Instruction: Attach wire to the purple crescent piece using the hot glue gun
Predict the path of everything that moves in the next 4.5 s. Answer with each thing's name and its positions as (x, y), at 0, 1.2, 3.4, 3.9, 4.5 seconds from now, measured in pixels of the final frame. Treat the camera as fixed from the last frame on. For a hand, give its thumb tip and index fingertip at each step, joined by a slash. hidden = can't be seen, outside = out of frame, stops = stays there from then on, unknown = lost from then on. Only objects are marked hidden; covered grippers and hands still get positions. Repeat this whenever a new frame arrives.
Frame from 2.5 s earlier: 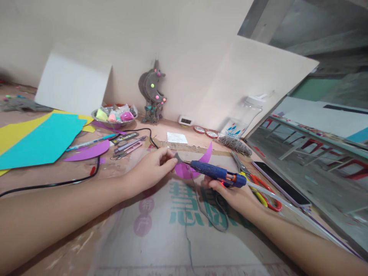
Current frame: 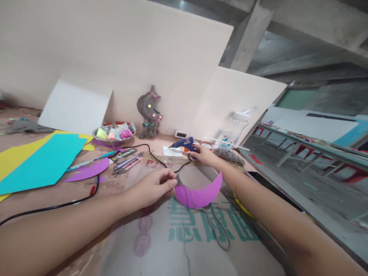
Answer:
purple crescent cutout: (200, 198) (192, 185) (209, 208) (206, 210) (207, 216)
gray twine strand: (212, 225) (188, 205) (202, 184) (202, 184) (199, 196)
right hand: (189, 153)/(191, 147) (187, 204)/(189, 194) unknown

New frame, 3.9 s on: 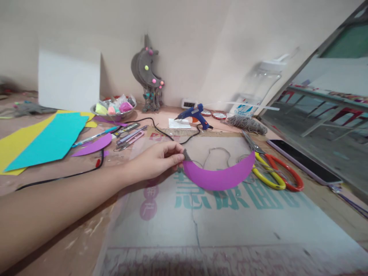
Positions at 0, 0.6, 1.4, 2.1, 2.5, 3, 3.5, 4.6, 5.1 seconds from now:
blue hot glue gun: (194, 113) (194, 113) (194, 113) (194, 113) (194, 113) (194, 113) (194, 113) (193, 113) (227, 111)
purple crescent cutout: (219, 179) (221, 185) (205, 193) (204, 197) (204, 197) (203, 188) (190, 190) stops
gray twine strand: (213, 153) (211, 166) (205, 164) (204, 167) (204, 167) (205, 159) (201, 166) (204, 182) (204, 182)
left hand: (187, 158)/(185, 161) (187, 156)/(188, 160) (187, 152)/(183, 163) (188, 154)/(187, 160) (183, 148)/(179, 159) (180, 139)/(183, 146) (184, 150)/(181, 163) (184, 151)/(179, 163) (184, 149)/(177, 161)

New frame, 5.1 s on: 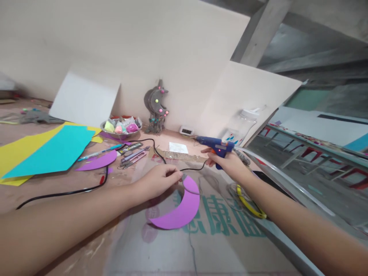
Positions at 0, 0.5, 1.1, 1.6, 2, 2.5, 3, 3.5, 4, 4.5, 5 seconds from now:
blue hot glue gun: (217, 145) (224, 177) (218, 185) (217, 187) (217, 187) (217, 187) (217, 186) (218, 185) stops
right hand: (207, 153)/(203, 153) (215, 182)/(213, 188) (209, 190)/(212, 196) (207, 192)/(213, 195) (207, 192)/(212, 196) (206, 192)/(211, 194) (207, 191)/(212, 194) (207, 188)/(210, 191) (208, 188)/(212, 191) (208, 187)/(209, 190) (207, 187)/(208, 188)

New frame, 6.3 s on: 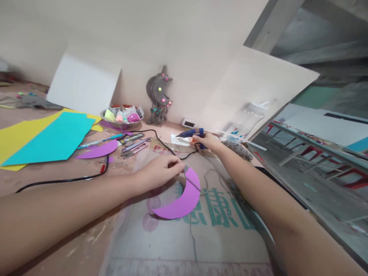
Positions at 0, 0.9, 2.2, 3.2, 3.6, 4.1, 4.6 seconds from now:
purple crescent cutout: (185, 204) (186, 199) (187, 215) (188, 215) (188, 216) (187, 220) (187, 221)
gray twine strand: (202, 191) (202, 180) (199, 174) (199, 171) (194, 173) stops
left hand: (184, 166)/(177, 175) (185, 163)/(177, 173) (187, 174)/(179, 182) (188, 174)/(181, 184) (188, 176)/(180, 185) stops
right hand: (193, 137)/(195, 141) (206, 177)/(206, 181) (202, 167)/(202, 173) (208, 170)/(198, 160) (197, 178)/(193, 172) (195, 177)/(195, 178) (196, 177)/(193, 176)

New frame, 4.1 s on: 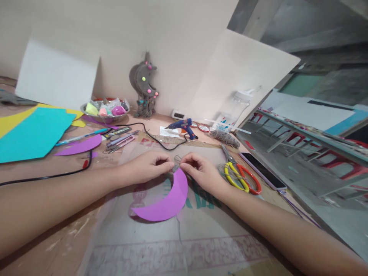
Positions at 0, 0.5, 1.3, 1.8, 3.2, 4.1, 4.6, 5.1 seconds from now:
right hand: (181, 164)/(181, 165) (182, 164)/(180, 164) (181, 167)/(177, 163) (182, 164)/(181, 165) (181, 165)/(182, 171) (178, 168)/(177, 171) (197, 147)/(189, 154) (192, 151)/(191, 159)

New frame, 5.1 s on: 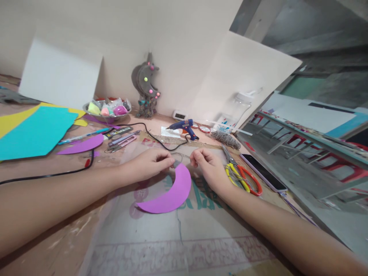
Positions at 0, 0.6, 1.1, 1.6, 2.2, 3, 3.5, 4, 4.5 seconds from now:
purple crescent cutout: (175, 198) (176, 197) (174, 204) (174, 202) (175, 209) (166, 201) (168, 205) stops
gray twine strand: (183, 156) (184, 156) (182, 164) (180, 160) stops
left hand: (174, 161)/(167, 170) (174, 161)/(167, 171) (174, 166)/(169, 174) (174, 164)/(167, 173) (175, 169)/(168, 176) (177, 168)/(173, 172) (178, 170)/(175, 173) stops
right hand: (193, 152)/(192, 160) (191, 156)/(191, 158) (186, 166)/(177, 157) (183, 165)/(180, 162) (183, 164)/(183, 168) (182, 165)/(183, 176) (180, 169)/(181, 176) (179, 170)/(181, 172) (186, 160)/(183, 166)

